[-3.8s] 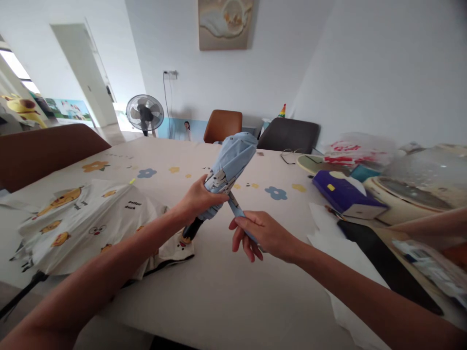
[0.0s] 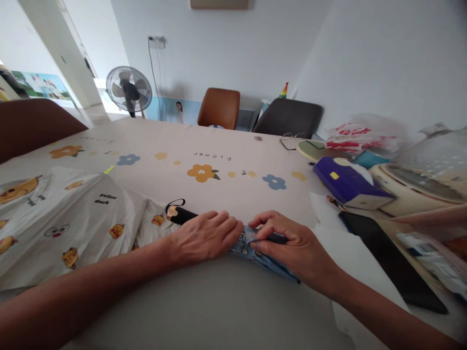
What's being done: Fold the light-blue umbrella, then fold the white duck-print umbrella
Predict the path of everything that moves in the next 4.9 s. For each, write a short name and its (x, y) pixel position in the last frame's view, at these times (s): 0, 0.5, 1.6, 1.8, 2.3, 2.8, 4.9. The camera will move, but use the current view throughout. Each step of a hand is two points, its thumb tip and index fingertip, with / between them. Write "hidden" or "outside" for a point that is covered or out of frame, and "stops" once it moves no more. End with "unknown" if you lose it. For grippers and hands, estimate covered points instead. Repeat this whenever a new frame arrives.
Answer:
light-blue folding umbrella: (247, 243) (252, 251) (262, 264) (257, 248) (247, 225) (233, 152) (230, 183)
left hand: (230, 235)/(238, 231) (231, 240)/(243, 231) (232, 243)/(245, 233) (227, 225)/(240, 209) (213, 217)/(219, 211) (207, 185)/(199, 177) (219, 214)/(212, 208)
right hand: (256, 240)/(260, 245) (251, 245)/(257, 238) (244, 248)/(249, 250) (246, 238)/(249, 237) (247, 226)/(246, 215) (328, 156)/(351, 124) (235, 177)/(232, 184)

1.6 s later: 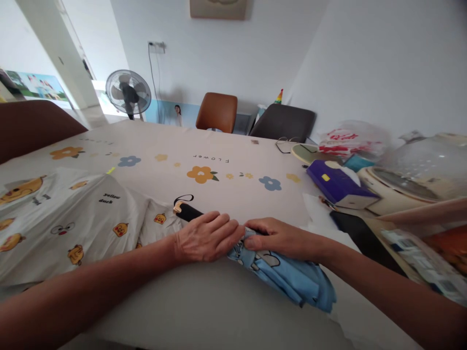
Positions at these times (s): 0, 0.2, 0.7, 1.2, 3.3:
light-blue folding umbrella: (258, 257) (254, 243) (244, 222) (231, 154) (228, 183)
left hand: (230, 238)/(242, 229) (226, 222)/(238, 207) (212, 216)/(218, 210) (208, 185)/(199, 177) (218, 212)/(211, 207)
right hand: (242, 242)/(246, 245) (244, 233)/(246, 233) (244, 223)/(243, 213) (315, 158)/(332, 132) (234, 178)/(230, 184)

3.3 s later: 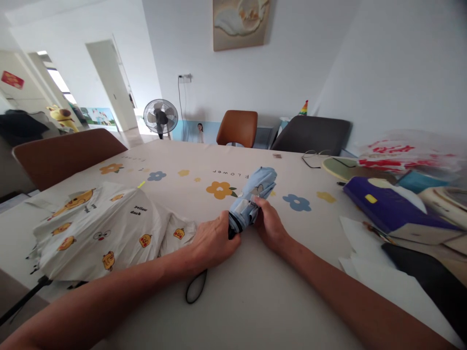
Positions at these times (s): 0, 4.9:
light-blue folding umbrella: (247, 202) (144, 189)
white duck-print umbrella: (101, 229) (243, 192)
left hand: (236, 233)/(229, 226) (227, 180)/(226, 182)
right hand: (253, 197)/(249, 203) (240, 226)/(235, 231)

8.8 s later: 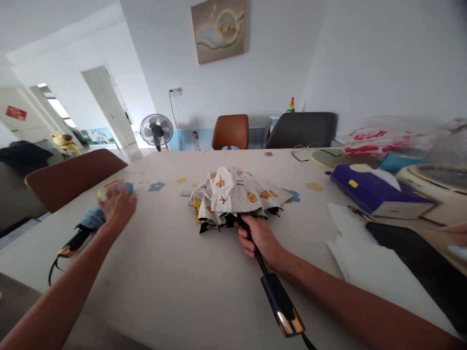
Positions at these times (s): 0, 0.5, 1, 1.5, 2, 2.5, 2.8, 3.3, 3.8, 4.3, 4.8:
white duck-print umbrella: (231, 194) (235, 194) (236, 191) (243, 177) (247, 174) (242, 156) (202, 149) (197, 169) (214, 175) (231, 174) (226, 184)
left hand: (136, 195)/(128, 187) (228, 180)/(224, 184) (222, 180)/(217, 171) (237, 200)/(236, 207) (252, 200)/(250, 211) (234, 178)/(232, 176) (213, 159)/(211, 164) (205, 178)/(206, 179) (225, 185)/(226, 187) (241, 189)/(244, 189) (236, 208)/(235, 217)
right hand: (241, 215)/(238, 224) (240, 217)/(236, 224) (244, 212)/(238, 218) (253, 205)/(245, 211) (253, 204)/(255, 217) (236, 209)/(233, 214) (223, 228)/(227, 225) (235, 228)/(238, 210) (234, 216)/(234, 212) (238, 200)/(246, 191) (238, 202)/(233, 216)

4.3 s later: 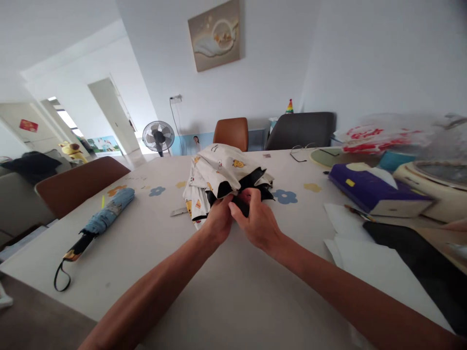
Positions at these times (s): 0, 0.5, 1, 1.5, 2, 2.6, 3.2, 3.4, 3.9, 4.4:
white duck-print umbrella: (225, 178) (221, 188) (221, 192) (220, 200) (221, 199) (223, 204) (220, 204) stops
left hand: (235, 192)/(238, 191) (231, 210)/(230, 219) (213, 207)/(213, 215) (178, 201)/(179, 197) (207, 218)/(211, 205) (187, 201)/(193, 196) (205, 216)/(210, 206) (211, 220)/(215, 214) (210, 224)/(222, 217) (209, 231)/(218, 208)
right hand: (232, 202)/(240, 194) (233, 204)/(228, 218) (224, 214)/(223, 226) (225, 219)/(224, 225) (224, 222)/(225, 224) (218, 229)/(222, 226) (219, 229)/(224, 222) (218, 228)/(223, 224) (226, 217)/(219, 230) (218, 230)/(216, 237)

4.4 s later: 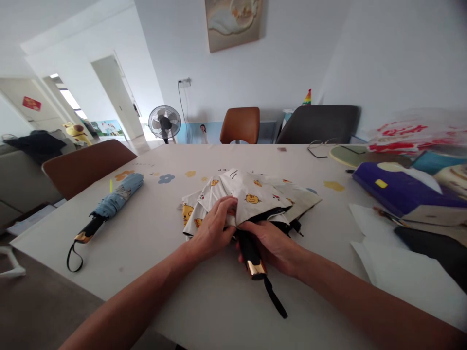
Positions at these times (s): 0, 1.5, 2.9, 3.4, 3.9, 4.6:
white duck-print umbrella: (241, 200) (227, 206) (232, 200) (230, 200) (229, 203) (228, 204)
left hand: (227, 225)/(239, 201) (192, 174)/(191, 164) (268, 246)/(271, 256) (253, 268)/(258, 262) (236, 258)/(232, 234) (256, 276)/(247, 236)
right hand: (239, 225)/(237, 232) (240, 218)/(238, 233) (254, 204)/(253, 217) (255, 203)/(251, 213) (254, 204)/(253, 212) (255, 208)/(254, 225)

